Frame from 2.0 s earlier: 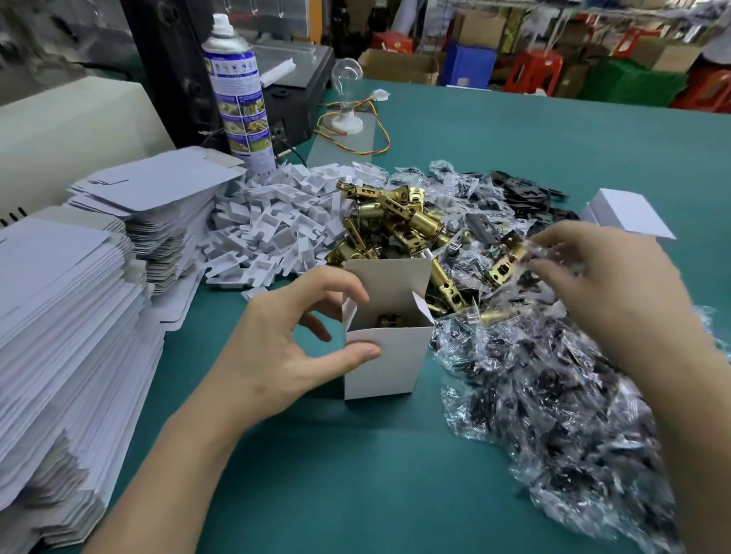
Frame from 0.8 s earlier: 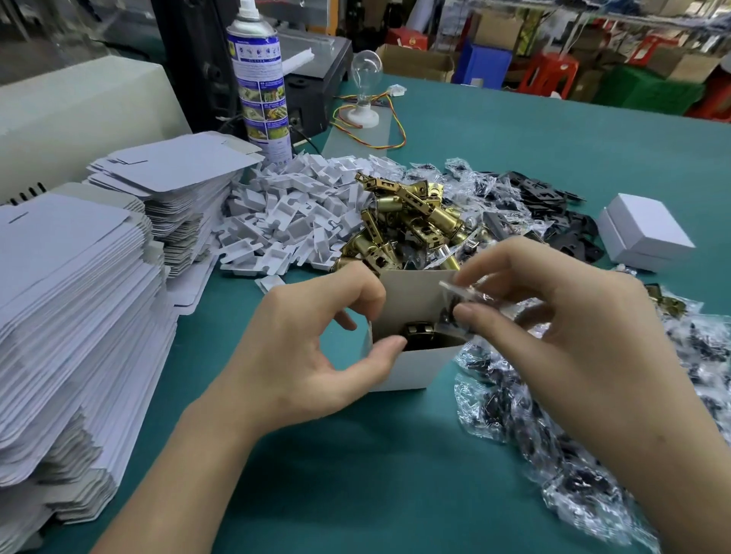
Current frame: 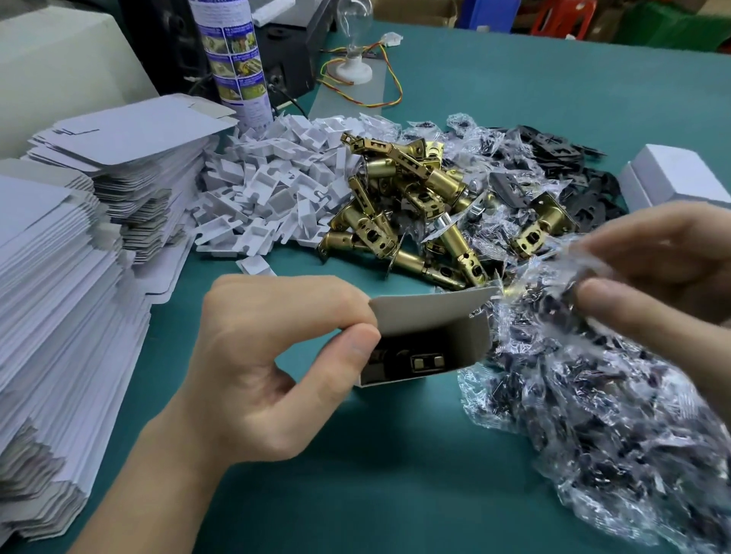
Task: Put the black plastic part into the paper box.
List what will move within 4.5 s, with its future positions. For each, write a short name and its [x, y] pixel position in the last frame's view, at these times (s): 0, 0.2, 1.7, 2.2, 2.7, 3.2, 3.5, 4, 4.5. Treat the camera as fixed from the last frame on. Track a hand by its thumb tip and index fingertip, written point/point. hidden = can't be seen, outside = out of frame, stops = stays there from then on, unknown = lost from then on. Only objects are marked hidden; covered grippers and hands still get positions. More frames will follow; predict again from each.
white paper box: [415, 331] [418, 330] [401, 311] [400, 311] [397, 310] [397, 309] [397, 309] [394, 318] [395, 315]
dark gray plate with holes: hidden hidden [630, 184] [558, 155] [541, 184] [551, 190] stops
black plastic part: hidden hidden hidden hidden hidden [525, 171] [508, 122] [390, 266] [387, 288]

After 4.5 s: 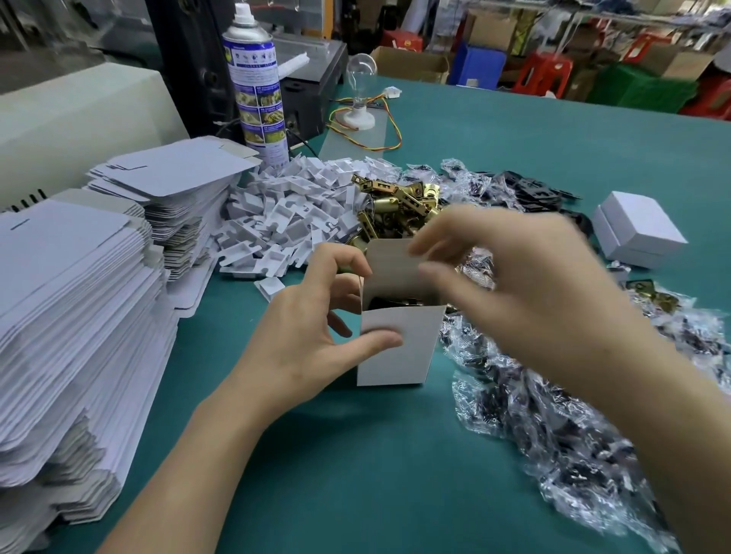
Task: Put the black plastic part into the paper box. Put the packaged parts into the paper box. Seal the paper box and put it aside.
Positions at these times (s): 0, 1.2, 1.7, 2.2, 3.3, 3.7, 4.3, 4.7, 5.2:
small clear bag of parts: [482, 406] [481, 341] [399, 297] [379, 301] hidden hidden hidden hidden hidden
left hand: [405, 340]/[361, 276] [407, 343]/[366, 278] [409, 337]/[361, 274] [407, 341]/[365, 276] [385, 309]/[400, 298] [394, 310]/[401, 292] [390, 309]/[384, 294] [391, 305]/[349, 300] [393, 300]/[393, 284]
right hand: [425, 262]/[416, 256] [464, 321]/[479, 325] [400, 281]/[418, 278] [380, 290]/[393, 287] [420, 306]/[405, 282] [460, 264]/[420, 277] [430, 290]/[420, 284] [432, 314]/[420, 301] [435, 304]/[420, 285]

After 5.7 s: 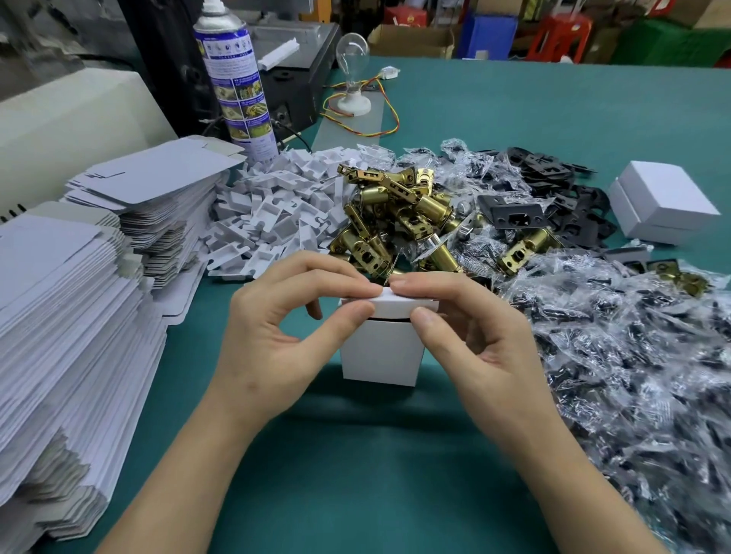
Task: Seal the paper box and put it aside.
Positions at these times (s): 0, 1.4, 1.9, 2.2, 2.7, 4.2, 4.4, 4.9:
white paper box: [385, 337] [386, 340] [386, 336] [387, 336] [388, 337] [604, 134] [690, 137] [678, 170]
left hand: [364, 301]/[374, 290] [380, 323]/[387, 291] [378, 318]/[385, 299] [381, 316]/[387, 292] [377, 312]/[388, 293] [361, 291]/[361, 252] [357, 291]/[357, 255] [363, 296]/[371, 266]
right hand: [417, 312]/[395, 292] [413, 317]/[402, 277] [410, 330]/[416, 310] [412, 324]/[409, 307] [412, 318]/[408, 311] [557, 178]/[631, 109] [643, 166]/[715, 116] [643, 196]/[703, 157]

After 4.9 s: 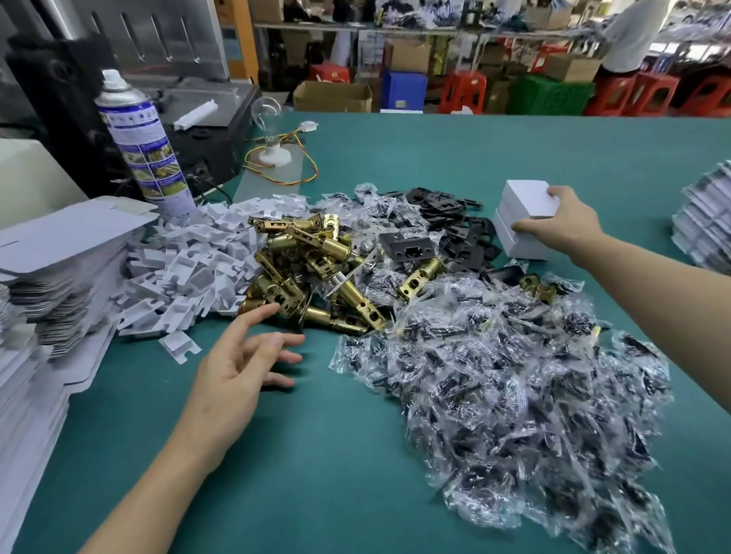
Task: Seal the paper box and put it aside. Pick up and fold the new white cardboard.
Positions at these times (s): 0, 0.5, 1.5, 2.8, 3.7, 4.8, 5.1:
white cardboard box blank: [63, 233] [63, 233] [58, 225] [280, 325] [277, 399] [280, 358] [271, 340]
left hand: [274, 336]/[280, 308] [274, 334]/[278, 308] [93, 258]/[95, 228] [267, 330]/[271, 291] [244, 317]/[232, 337] [266, 324]/[283, 318] [249, 313]/[262, 293]
right hand: [512, 224]/[549, 191] [439, 188]/[446, 190] [308, 339]/[308, 349] [316, 323]/[327, 294] [258, 376]/[252, 349] [301, 340]/[282, 343] [303, 326]/[331, 283]

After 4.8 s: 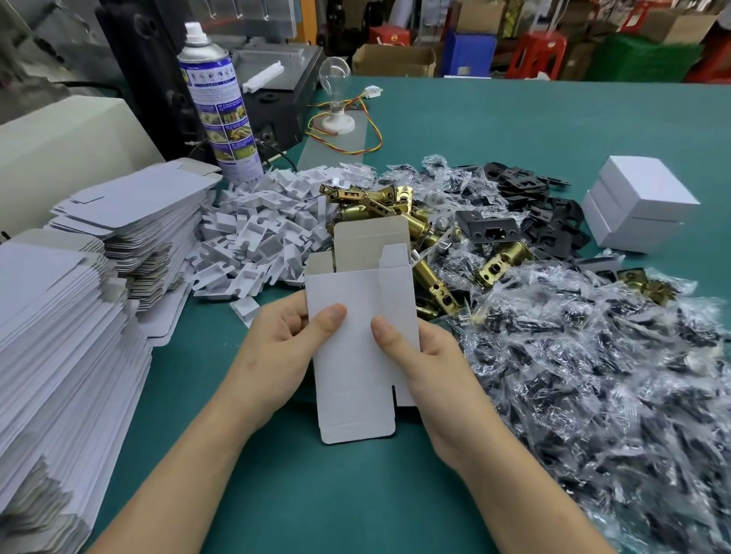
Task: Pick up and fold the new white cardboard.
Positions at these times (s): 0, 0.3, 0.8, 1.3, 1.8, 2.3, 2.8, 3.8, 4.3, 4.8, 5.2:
white cardboard box blank: [360, 337] [357, 318] [362, 346] [349, 385] [356, 388] [337, 394] [330, 398] [380, 400] [377, 405] [356, 412] [346, 411]
left hand: [343, 300]/[360, 294] [331, 286]/[344, 266] [344, 302]/[329, 251] [336, 302]/[342, 301] [348, 313]/[347, 323] [352, 304]/[357, 326] [347, 303]/[360, 319] [345, 291]/[353, 301] [349, 305]/[371, 309] [351, 311]/[371, 311] [348, 306]/[361, 314]
right hand: [377, 319]/[355, 320] [385, 305]/[413, 261] [384, 309]/[398, 257] [385, 315]/[383, 321] [423, 286]/[411, 274] [382, 329]/[372, 282] [383, 323]/[355, 287] [378, 318]/[383, 308] [377, 311]/[367, 312] [379, 311]/[370, 314] [367, 322]/[367, 311]

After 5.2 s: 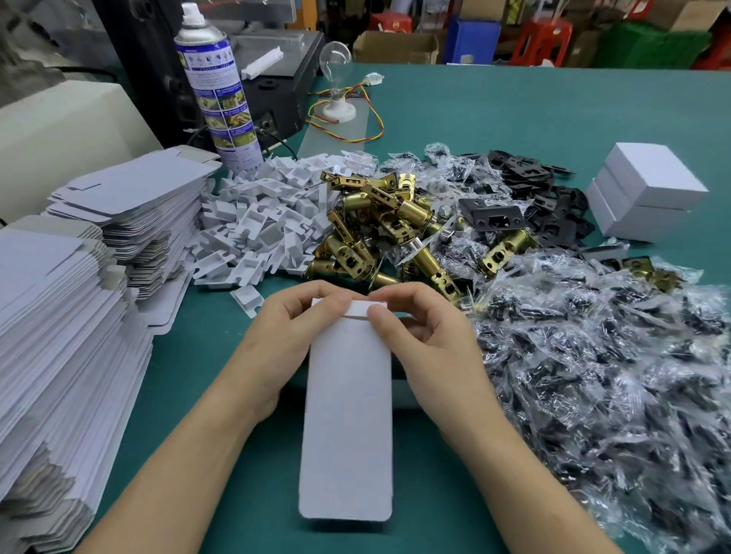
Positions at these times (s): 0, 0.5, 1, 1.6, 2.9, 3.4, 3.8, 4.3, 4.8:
white cardboard box blank: [348, 397] [368, 372] [365, 372] [359, 393] [379, 378] [374, 360] [368, 283] [342, 311] [352, 325]
left hand: [350, 293]/[363, 302] [336, 281]/[343, 270] [328, 282]/[340, 270] [337, 303]/[328, 309] [336, 286]/[366, 278] [319, 278]/[354, 281] [310, 276]/[346, 287] [337, 332]/[343, 294] [345, 351]/[350, 311]
right hand: [370, 310]/[370, 298] [371, 312]/[366, 298] [379, 305]/[359, 295] [367, 324]/[342, 316] [389, 303]/[369, 288] [395, 298]/[365, 289] [356, 328]/[364, 293] [377, 304]/[377, 275] [432, 286]/[463, 275]

